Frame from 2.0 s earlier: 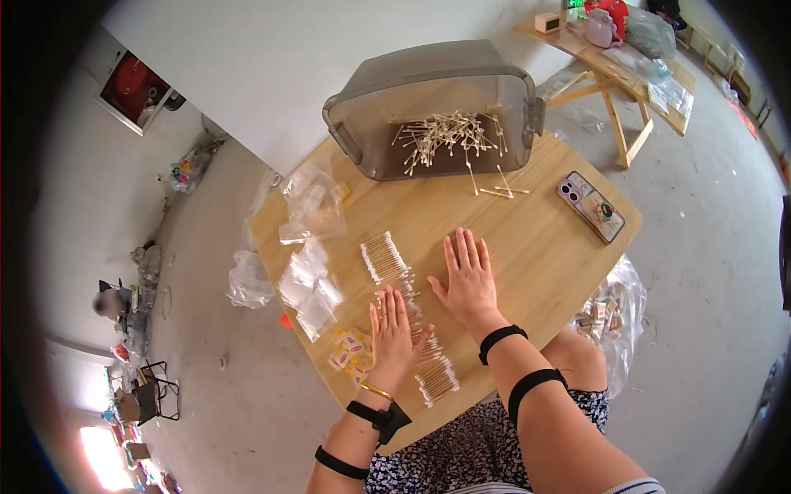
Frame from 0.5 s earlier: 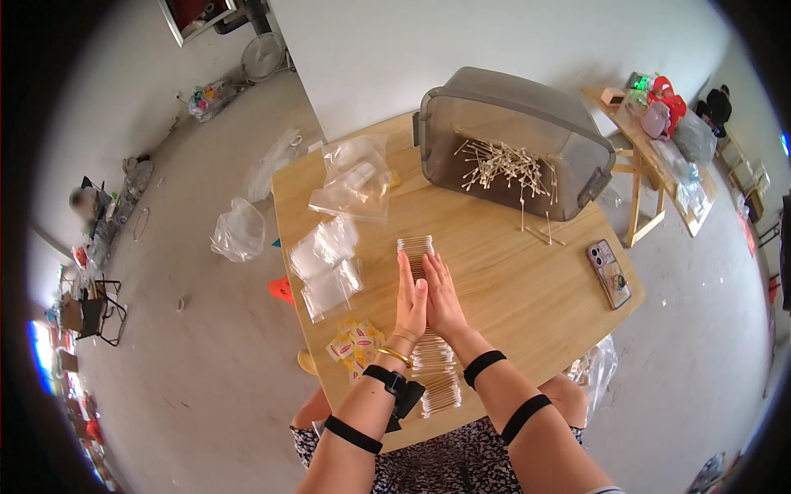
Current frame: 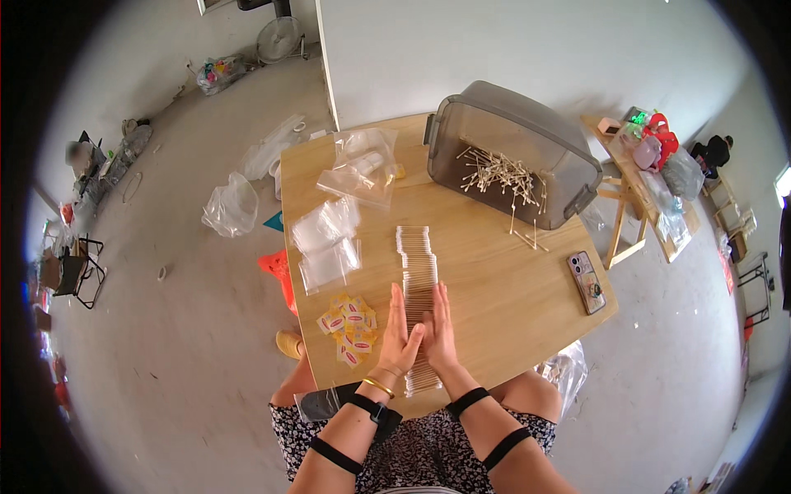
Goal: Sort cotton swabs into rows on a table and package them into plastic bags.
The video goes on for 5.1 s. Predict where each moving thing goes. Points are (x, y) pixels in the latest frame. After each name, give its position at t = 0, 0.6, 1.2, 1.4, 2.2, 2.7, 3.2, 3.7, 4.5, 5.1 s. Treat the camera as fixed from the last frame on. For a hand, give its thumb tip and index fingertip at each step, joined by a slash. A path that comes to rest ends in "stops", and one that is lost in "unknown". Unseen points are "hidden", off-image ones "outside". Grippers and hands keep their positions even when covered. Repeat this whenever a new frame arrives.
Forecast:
left hand: (421, 324)/(397, 287) (444, 316)/(417, 279) unknown
right hand: (425, 317)/(435, 286) (455, 318)/(479, 293) stops

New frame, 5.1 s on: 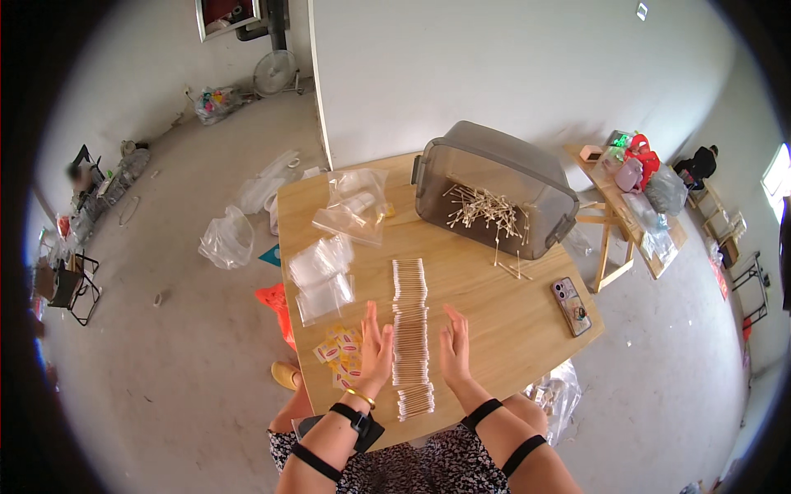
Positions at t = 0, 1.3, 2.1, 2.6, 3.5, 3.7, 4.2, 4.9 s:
left hand: (394, 323)/(375, 302) (420, 348)/(400, 315) (401, 377)/(380, 343) (417, 410)/(406, 374) (438, 372)/(412, 337) unknown
right hand: (442, 329)/(446, 307) (421, 342)/(428, 313) (441, 363)/(445, 337) (464, 387)/(465, 367) (450, 379)/(459, 355) (469, 363)/(478, 343) (463, 364)/(473, 344) (461, 361)/(473, 341)

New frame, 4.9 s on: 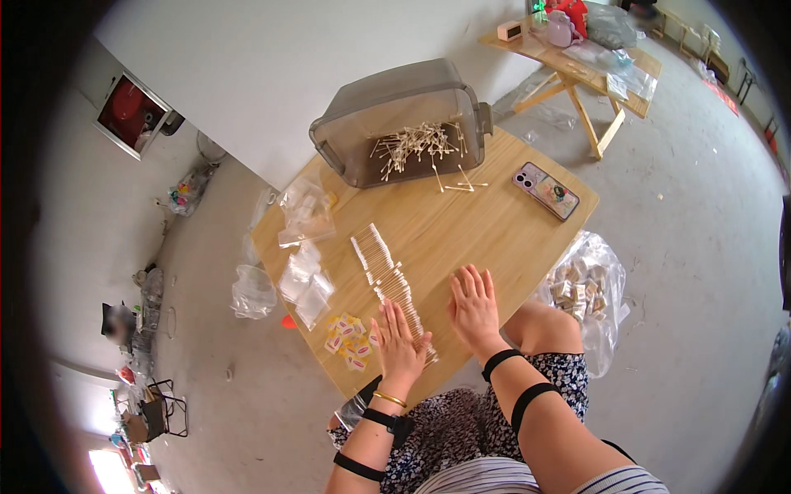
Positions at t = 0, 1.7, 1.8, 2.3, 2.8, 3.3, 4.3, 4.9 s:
right hand: (453, 299)/(456, 275) (453, 300)/(456, 277) (454, 300)/(456, 277) (453, 301)/(455, 277) (456, 298)/(457, 275) (457, 294)/(457, 271) (452, 358)/(438, 341) (440, 351)/(428, 340)

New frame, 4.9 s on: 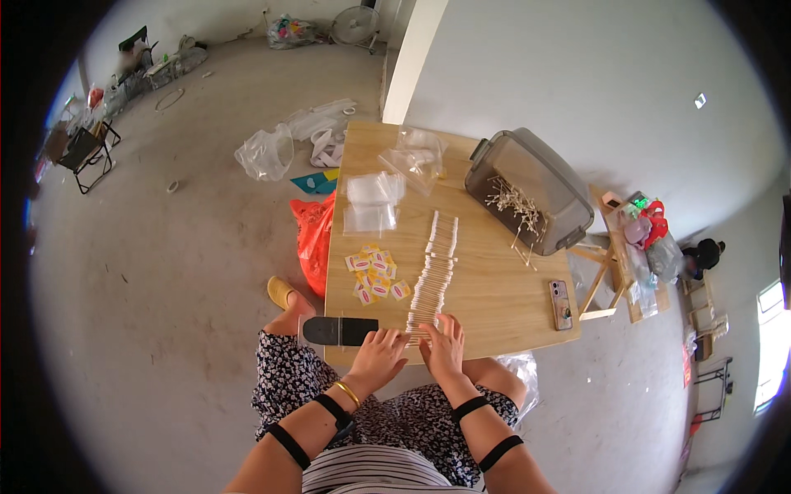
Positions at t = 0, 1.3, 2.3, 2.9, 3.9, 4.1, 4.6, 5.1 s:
left hand: (404, 362)/(407, 338) (407, 363)/(410, 331) (407, 364)/(409, 330) (419, 363)/(413, 325) (417, 360)/(412, 324) unknown
right hand: (423, 341)/(423, 326) (435, 340)/(429, 325) (430, 336)/(425, 322) (415, 360)/(437, 328) (409, 357)/(430, 327) (407, 357)/(427, 327) (405, 358)/(429, 326) (399, 354)/(420, 325)

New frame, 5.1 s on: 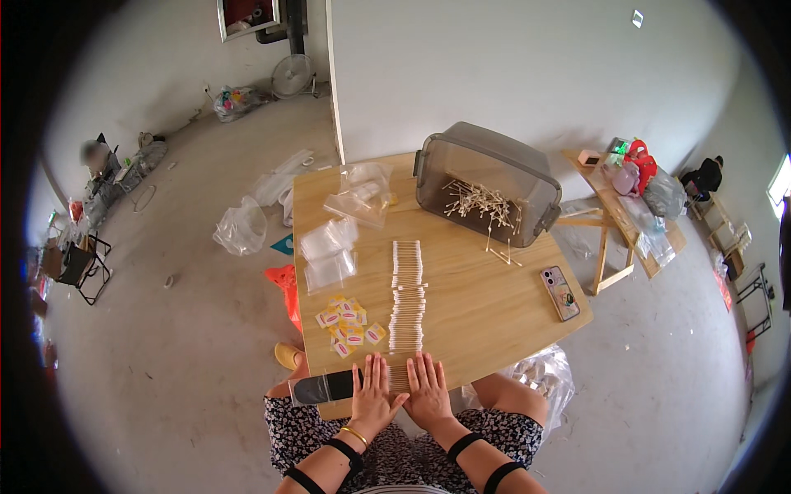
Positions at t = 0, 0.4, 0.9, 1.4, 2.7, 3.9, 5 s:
small bunch of cotton swabs: (399, 378) (398, 378) (392, 380) (386, 381) (385, 379) hidden (324, 388)
yellow and pink paper label: (342, 348) (342, 348) (339, 348) (342, 353) (361, 368) hidden (322, 386)
right hand: (399, 393)/(411, 360) (399, 392)/(409, 359) (385, 393)/(405, 360) (379, 394)/(398, 361) (365, 391)/(385, 358) unknown

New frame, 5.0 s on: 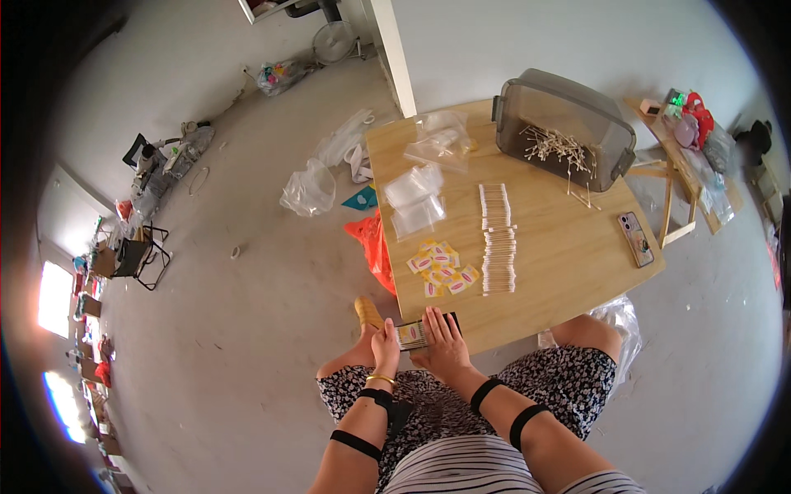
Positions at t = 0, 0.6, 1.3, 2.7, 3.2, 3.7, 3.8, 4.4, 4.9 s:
small bunch of cotton swabs: hidden hidden hidden (495, 274) (498, 299) (489, 303) (487, 301) (451, 324) hidden
left hand: (388, 316)/(395, 334) (387, 334)/(373, 327) (492, 330)/(481, 302) (499, 325)/(489, 291) (498, 326)/(487, 290) (500, 322)/(475, 286) (498, 321)/(473, 286) (380, 325)/(364, 319) (388, 318)/(393, 337)
right hand: (413, 358)/(426, 315) (495, 305)/(500, 282) (502, 286)/(496, 275) (495, 279)/(495, 273) (508, 306)/(514, 281) (484, 321)/(504, 283) (482, 319)/(503, 283) (449, 336)/(462, 301) unknown

